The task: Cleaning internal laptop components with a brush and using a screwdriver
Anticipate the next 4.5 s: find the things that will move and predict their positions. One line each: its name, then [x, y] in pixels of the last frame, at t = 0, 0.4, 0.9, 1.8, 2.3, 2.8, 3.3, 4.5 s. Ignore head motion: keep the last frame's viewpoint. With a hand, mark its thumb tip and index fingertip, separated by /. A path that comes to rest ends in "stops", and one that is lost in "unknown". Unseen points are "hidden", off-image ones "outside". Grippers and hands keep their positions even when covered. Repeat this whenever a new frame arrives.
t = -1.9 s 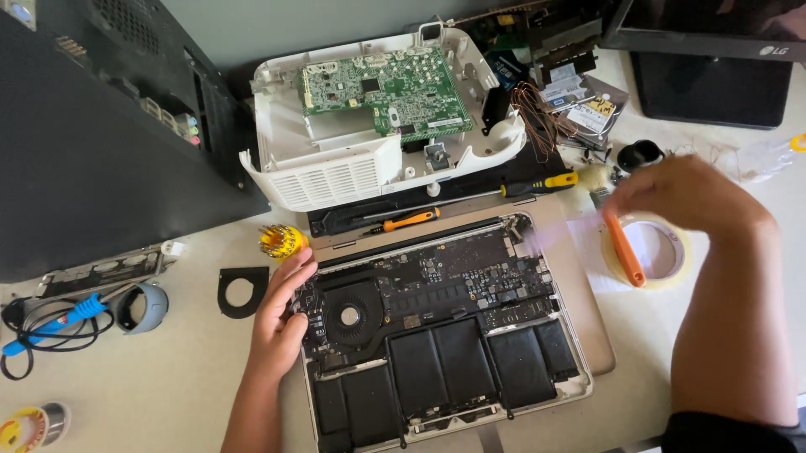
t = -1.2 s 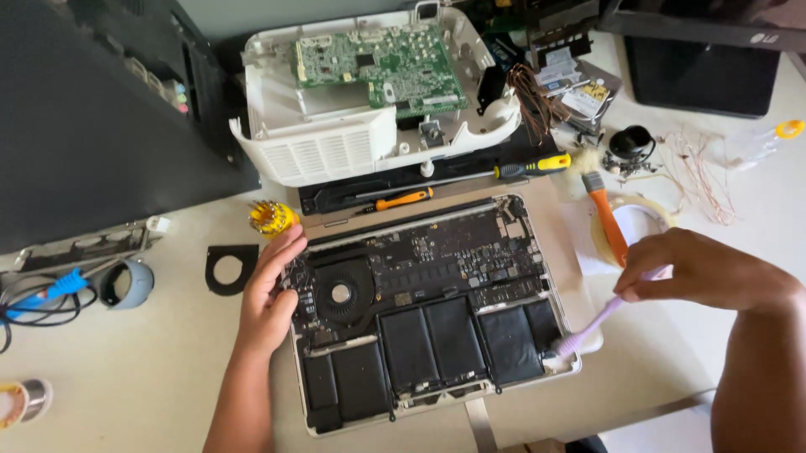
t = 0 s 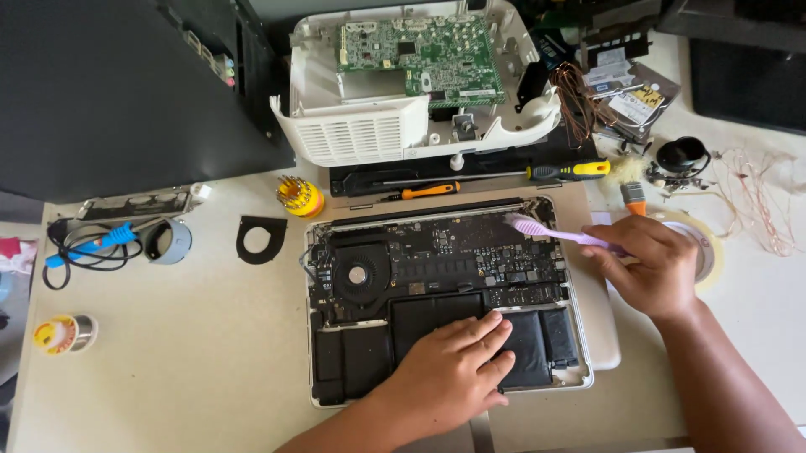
purple toothbrush: [569, 235] [546, 246] [532, 250] [535, 230] [533, 229] [535, 231] [536, 226] [533, 224]
left hand: [505, 400]/[510, 353] [506, 380]/[524, 342] [508, 380]/[522, 341] [498, 368]/[488, 376] [497, 367]/[486, 380] [495, 372]/[487, 385] [494, 372]/[488, 380] [488, 367]/[484, 377]
right hand: [585, 250]/[588, 232] [562, 257]/[567, 239] [549, 261]/[553, 242] [568, 245]/[562, 227] [566, 248]/[561, 232] [567, 248]/[561, 230] stops

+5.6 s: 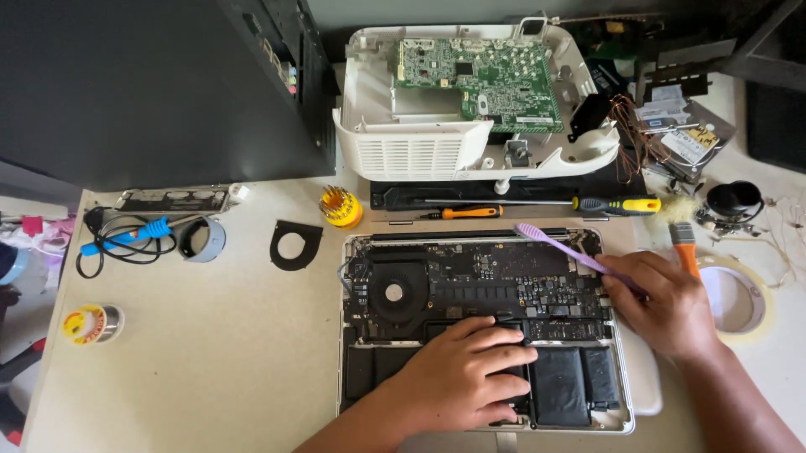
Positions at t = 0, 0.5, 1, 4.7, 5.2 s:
purple toothbrush: [576, 254] [577, 254] [567, 237] [594, 296] [594, 296]
opened laptop with exposed internals: [481, 327] [481, 328] [452, 330] stops
left hand: [517, 409]/[519, 390] [519, 440]/[546, 361] [475, 448]/[509, 372] [507, 376]/[516, 296] [507, 382]/[515, 308]

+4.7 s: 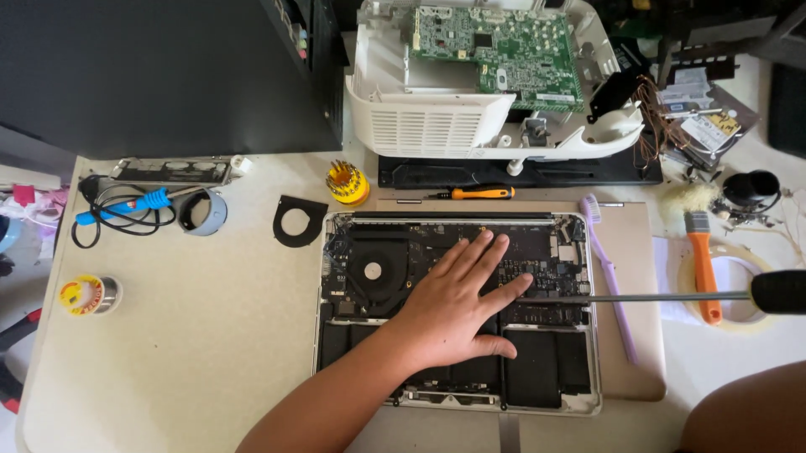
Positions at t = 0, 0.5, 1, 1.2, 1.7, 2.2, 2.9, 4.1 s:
long screwdriver with yellow and black handle: hidden hidden [710, 323] [675, 285] [656, 257] [662, 275] [640, 319] [650, 294]
left hand: [517, 361]/[528, 281] [516, 367]/[526, 293] [517, 367]/[533, 293] [513, 363]/[521, 273] [514, 358]/[519, 272] [520, 354]/[526, 269] [531, 322]/[541, 312] [522, 313]/[527, 306]

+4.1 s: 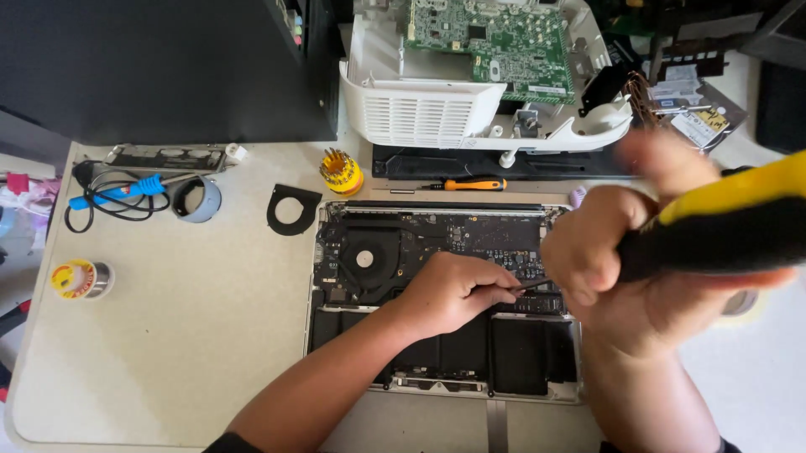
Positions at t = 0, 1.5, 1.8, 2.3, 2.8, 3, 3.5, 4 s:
long screwdriver with yellow and black handle: [630, 255] [685, 279] [753, 304] [704, 298] [673, 297] [669, 293] [681, 305] [668, 295]
left hand: [513, 297]/[519, 291] [510, 323]/[517, 262] [506, 326]/[504, 294] [522, 347]/[525, 309] [520, 344]/[523, 308] [516, 344]/[523, 308] [503, 320]/[511, 298] [509, 328]/[502, 235]
right hand: [773, 276]/[624, 143] [780, 302]/[760, 321] [697, 289]/[742, 298] [719, 327]/[792, 361] [678, 327]/[787, 324] [676, 321]/[795, 307] [698, 333]/outside [667, 328]/[797, 317]

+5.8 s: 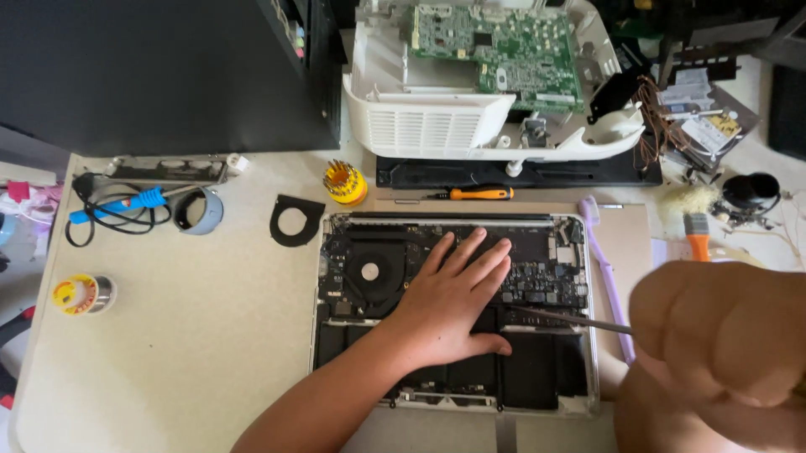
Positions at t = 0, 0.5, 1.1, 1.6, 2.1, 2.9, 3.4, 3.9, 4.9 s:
purple toothbrush: [608, 274] [608, 274] [608, 274] [608, 274] [608, 274] [608, 274] [650, 259] [609, 309] [619, 310]
long screwdriver with yellow and black handle: [630, 330] [678, 270] [694, 312] [706, 386] outside [643, 244] stops
left hand: [509, 352]/[506, 258] [505, 355]/[519, 279] [516, 318]/[534, 297] [521, 315]/[522, 311] [500, 417]/[542, 337] [510, 366]/[511, 353] [510, 374]/[523, 347] [508, 409]/[500, 339] [508, 360]/[518, 272]
right hand: [728, 402]/[782, 370] [626, 316]/[695, 276] outside/[765, 167] [741, 416]/[681, 283] outside [629, 294]/[627, 276] [695, 273]/[672, 256] [632, 320]/[631, 310] [646, 320]/[639, 312]

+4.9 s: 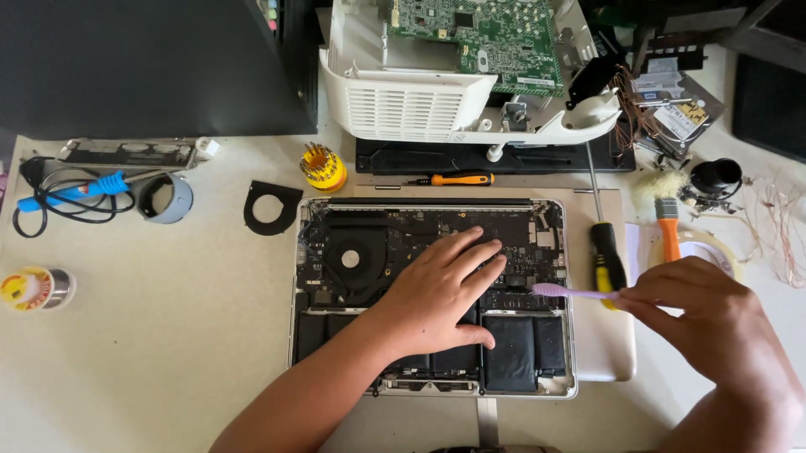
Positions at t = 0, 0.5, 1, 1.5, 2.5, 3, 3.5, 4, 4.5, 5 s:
purple toothbrush: [600, 294] [629, 263] [663, 225] [626, 238] [601, 277] [589, 270] [597, 290] [544, 267] [474, 278] [433, 220]
left hand: [492, 347]/[501, 260] [494, 347]/[505, 265] [493, 346]/[504, 266] [495, 345]/[505, 270] [496, 348]/[493, 252] [495, 299]/[487, 214] [471, 277]/[449, 209] [470, 262]/[448, 207] [330, 180]/[354, 160] [299, 244]/[287, 204]
right hand: [624, 304]/[617, 296] [601, 314]/[594, 251] [638, 259]/[668, 234] [597, 242]/[632, 212] [619, 277]/[618, 279] [605, 278]/[605, 270] [610, 292]/[607, 293] [554, 278]/[563, 269] [505, 294]/[489, 286] [460, 226]/[468, 224]

